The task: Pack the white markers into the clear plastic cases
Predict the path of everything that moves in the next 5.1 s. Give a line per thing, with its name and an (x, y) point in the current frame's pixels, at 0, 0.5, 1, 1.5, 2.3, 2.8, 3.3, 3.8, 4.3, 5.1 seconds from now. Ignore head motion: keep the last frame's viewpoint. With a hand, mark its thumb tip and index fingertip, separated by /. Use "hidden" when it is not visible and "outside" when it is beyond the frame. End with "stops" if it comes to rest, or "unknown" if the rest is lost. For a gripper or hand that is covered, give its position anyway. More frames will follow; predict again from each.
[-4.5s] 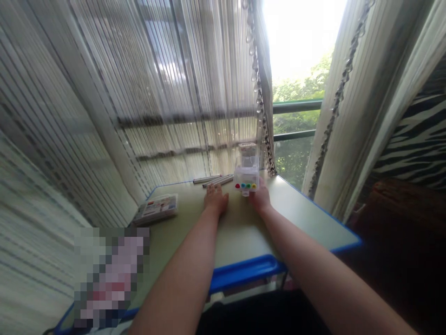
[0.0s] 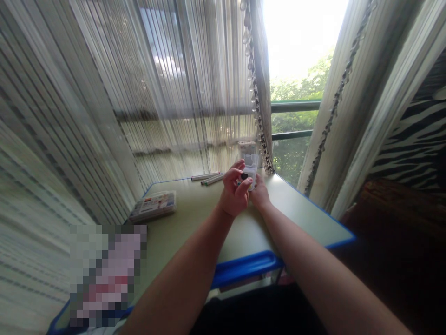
white marker with black cap: (243, 177) (240, 174) (238, 177) (237, 179) (236, 177) (237, 178) (240, 183) (239, 183) stops
left hand: (249, 182)/(251, 180) (241, 179)/(247, 175) (240, 183)/(244, 172) (238, 181)/(240, 177) (237, 179)/(238, 173) (241, 178)/(238, 180) (241, 182)/(240, 184) (239, 184)/(239, 183) (224, 180)/(225, 176) (215, 190)/(209, 183)

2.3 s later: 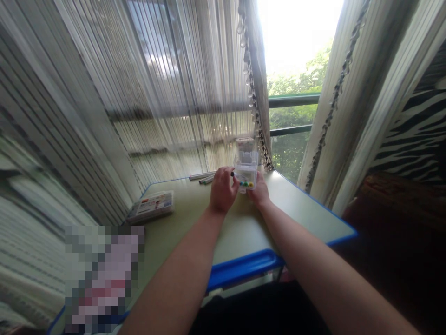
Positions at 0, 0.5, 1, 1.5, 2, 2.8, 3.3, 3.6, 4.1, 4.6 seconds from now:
left hand: (235, 178)/(236, 171) (239, 176)/(236, 178) (239, 180)/(238, 182) (237, 183)/(238, 181) (222, 178)/(222, 174) (214, 189)/(207, 182) (217, 188)/(213, 180) (220, 188)/(212, 183) (212, 189)/(213, 186) (209, 185)/(204, 185)
right hand: (245, 181)/(249, 173) (244, 181)/(249, 172) (244, 181)/(249, 172) (243, 182)/(248, 173) (242, 182)/(246, 173) stops

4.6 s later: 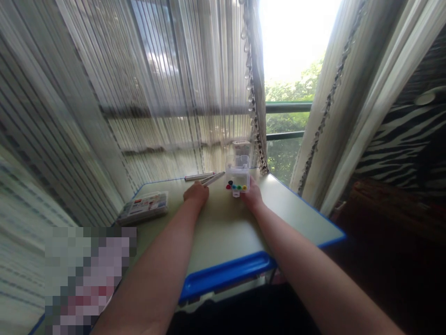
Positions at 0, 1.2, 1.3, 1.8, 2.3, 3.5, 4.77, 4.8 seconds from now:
white marker with green cap: (213, 180) (217, 182) (219, 183) (230, 187) (238, 191) (241, 186) (242, 181) (243, 181)
left hand: (204, 186)/(200, 187) (226, 179)/(222, 178) (226, 179)/(222, 178) (224, 184)/(226, 179) (233, 186)/(234, 184) (238, 185)/(242, 185) stops
right hand: (238, 186)/(239, 178) (241, 186)/(246, 174) (241, 185)/(246, 174) (244, 184)/(249, 175) (241, 185)/(249, 174) (240, 185)/(247, 175) stops

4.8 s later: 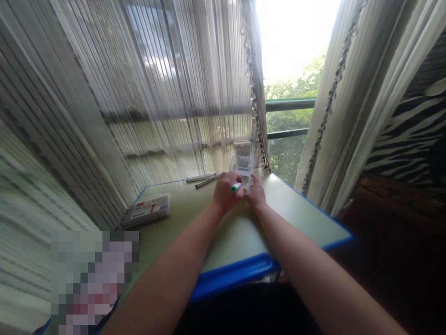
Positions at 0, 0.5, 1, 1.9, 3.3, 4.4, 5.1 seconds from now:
clear plastic marker case: (243, 178) (242, 178) (244, 178) (242, 178) (235, 185) (237, 183) (238, 181)
white marker with blue cap: (206, 182) (206, 182) (206, 182) (206, 182) (206, 182) (191, 184) (196, 190)
white marker with reddish-brown cap: (201, 178) (201, 178) (201, 178) (201, 178) (201, 178) (207, 176) (212, 181)
left hand: (237, 189)/(240, 186) (242, 185)/(239, 181) (246, 181)/(239, 178) (243, 189)/(237, 181) (207, 193)/(200, 185) (213, 183)/(201, 178) (213, 186)/(208, 185)
right hand: (240, 187)/(245, 175) (242, 185)/(247, 175) (240, 185)/(245, 176) (238, 188)/(243, 177) (236, 190)/(238, 181) (236, 189)/(238, 179) (240, 186)/(241, 179)

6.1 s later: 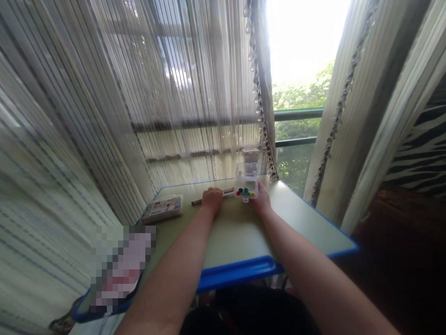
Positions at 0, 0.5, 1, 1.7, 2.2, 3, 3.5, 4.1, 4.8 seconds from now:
white marker with purple cap: (226, 193) (213, 174) (229, 183) (237, 190) (238, 189) (244, 194) stops
white marker with blue cap: (208, 199) (225, 229) stops
white marker with reddish-brown cap: (223, 191) (210, 197) stops
left hand: (222, 196)/(221, 196) (214, 180)/(214, 175) (234, 186)/(232, 180) (237, 188)/(239, 181) (241, 191)/(241, 185) (247, 195)/(245, 192) (251, 196)/(246, 191) (249, 195)/(244, 193) (248, 193)/(244, 194)

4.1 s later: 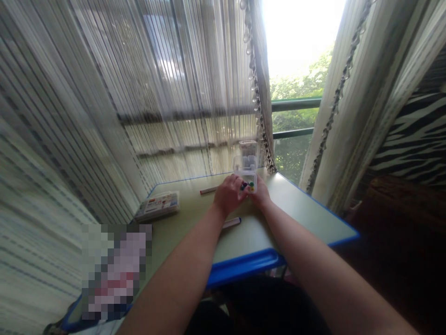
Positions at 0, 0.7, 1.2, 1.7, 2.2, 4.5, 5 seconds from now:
white marker with blue cap: (229, 223) (229, 223) (229, 223) (220, 208) (223, 172) (247, 186) (247, 185)
left hand: (248, 188)/(243, 186) (247, 186)/(243, 187) (237, 196)/(232, 199) (224, 210)/(225, 207) (225, 176)/(223, 173) (252, 191)/(247, 184) (249, 186)/(246, 182)

